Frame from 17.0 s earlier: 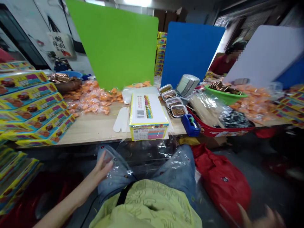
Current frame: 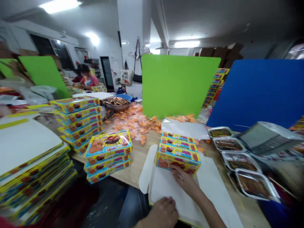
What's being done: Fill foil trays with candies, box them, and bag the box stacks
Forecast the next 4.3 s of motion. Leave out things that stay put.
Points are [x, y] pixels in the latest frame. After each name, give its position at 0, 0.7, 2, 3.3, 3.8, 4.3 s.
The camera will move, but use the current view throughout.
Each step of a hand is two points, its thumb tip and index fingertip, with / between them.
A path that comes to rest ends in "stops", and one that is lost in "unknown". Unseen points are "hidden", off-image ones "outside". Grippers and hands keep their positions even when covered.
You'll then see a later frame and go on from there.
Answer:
white and yellow display carton: [178, 187] [186, 199] stops
yellow candy box: [109, 144] [112, 148] [186, 171] stops
yellow candy box: [109, 163] [109, 163] hidden [170, 177] [181, 189] [191, 204]
yellow candy box: [110, 173] [110, 173] hidden [204, 209] [264, 213] [294, 217]
left hand: [179, 224]/[187, 213] [95, 155]/[94, 148] unknown
right hand: [174, 175]/[170, 168] [134, 154]/[134, 149] [211, 202]/[216, 188] outside/[236, 203] outside/[277, 221] outside

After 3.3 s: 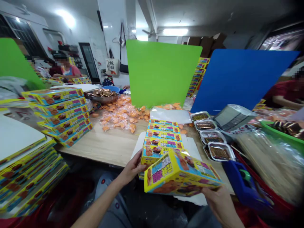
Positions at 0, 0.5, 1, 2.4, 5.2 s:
yellow candy box: [156, 154] [165, 160] [172, 170] [169, 177] hidden
yellow candy box: [183, 173] [224, 168] [241, 166] [173, 153] hidden
clear plastic bag: [170, 116] [170, 116] [170, 116] [170, 116] [174, 91]
left hand: [145, 166]/[146, 151] [152, 167]/[148, 145] [162, 176]/[171, 163] [155, 176]/[158, 147] [171, 66]/[171, 67]
right hand: [200, 186]/[204, 163] [233, 184]/[230, 171] [248, 184]/[246, 171] [185, 163]/[192, 145] unknown

